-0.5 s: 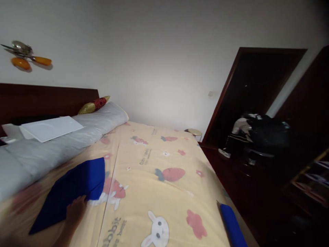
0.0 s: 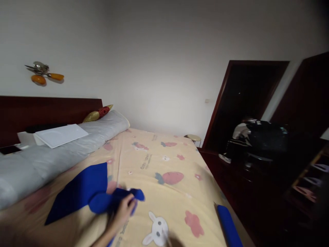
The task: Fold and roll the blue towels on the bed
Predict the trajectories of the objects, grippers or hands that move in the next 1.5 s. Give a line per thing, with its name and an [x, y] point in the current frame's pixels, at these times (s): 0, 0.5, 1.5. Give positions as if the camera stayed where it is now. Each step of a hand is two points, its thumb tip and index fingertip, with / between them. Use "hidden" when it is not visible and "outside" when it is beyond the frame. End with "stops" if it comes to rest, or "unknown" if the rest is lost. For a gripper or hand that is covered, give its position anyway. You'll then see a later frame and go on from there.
blue towel: [113, 204] [159, 246] outside
left hand: [135, 199]/[134, 200] [182, 242]/[184, 221] [186, 230]/[189, 229]

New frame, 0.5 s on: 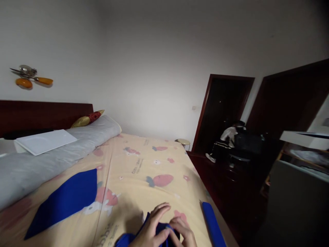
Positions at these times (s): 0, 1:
blue towel: [147, 235] [162, 233]
left hand: [166, 229]/[169, 212] [168, 213]/[171, 214]
right hand: [169, 227]/[167, 226] [175, 209]/[184, 218]

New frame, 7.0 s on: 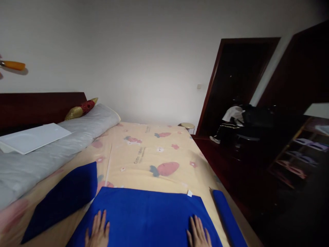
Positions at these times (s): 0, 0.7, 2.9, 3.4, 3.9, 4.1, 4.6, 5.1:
blue towel: [148, 220] [148, 215] [151, 210] [152, 208] [163, 203] [161, 210] [161, 220] [161, 203]
left hand: [108, 225]/[107, 212] [110, 196]/[109, 188] [149, 193]/[152, 192] [152, 186]/[150, 186] [126, 161]/[126, 160] [123, 164]/[123, 160] [114, 177]/[115, 169] [132, 166]/[129, 165]
right hand: [179, 229]/[181, 216] [194, 209]/[197, 199] unknown

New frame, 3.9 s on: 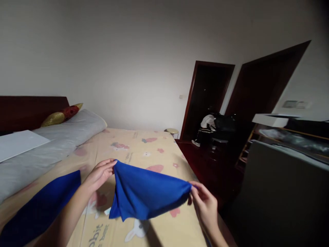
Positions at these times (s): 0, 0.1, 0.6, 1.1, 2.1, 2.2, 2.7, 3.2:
blue towel: [147, 191] [144, 195] [144, 202] [146, 195] [141, 223] [142, 219] [141, 222] [141, 212]
left hand: [116, 162]/[116, 161] [114, 163]/[113, 161] [106, 174]/[106, 168] [121, 167]/[118, 166] outside [122, 244]/[128, 236] outside/[125, 230] unknown
right hand: [191, 185]/[187, 183] [191, 175]/[187, 174] [181, 172]/[181, 171] [170, 163]/[173, 166] unknown

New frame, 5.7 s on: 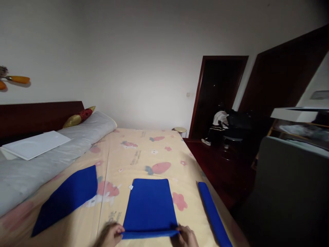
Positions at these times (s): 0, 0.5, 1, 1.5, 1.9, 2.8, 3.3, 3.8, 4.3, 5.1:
blue towel: [150, 207] [151, 208] [150, 209] [150, 209] [150, 209] [151, 205] [150, 206] [148, 210] [147, 215] [148, 216]
left hand: [121, 235]/[123, 234] [121, 240]/[132, 230] outside/[138, 233] outside/[132, 232] [120, 241]/[131, 234] [128, 230]/[132, 216] [133, 240]/[140, 226] [125, 234]/[134, 229] [133, 243]/[144, 232] [126, 234]/[130, 219]
right hand: [178, 230]/[174, 229] [163, 240]/[158, 230] outside/[152, 233] [177, 243]/[170, 232] [177, 238]/[172, 231] [161, 236]/[161, 220] [171, 239]/[165, 226] [174, 236]/[170, 231] [162, 242]/[157, 232] [164, 239]/[164, 225]

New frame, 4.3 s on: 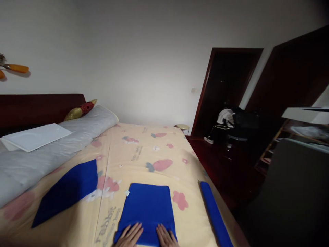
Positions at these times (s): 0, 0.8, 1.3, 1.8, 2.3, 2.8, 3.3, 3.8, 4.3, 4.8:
left hand: [132, 240]/[144, 229] [126, 230]/[130, 216] [119, 231]/[123, 218] [121, 239]/[132, 225] [129, 220]/[133, 210] [133, 209]/[135, 197] [125, 234]/[137, 220] [131, 224]/[136, 214] [124, 220]/[128, 213] [128, 196]/[129, 194]
right hand: [162, 240]/[157, 230] [164, 236]/[164, 223] [175, 233]/[172, 222] unknown

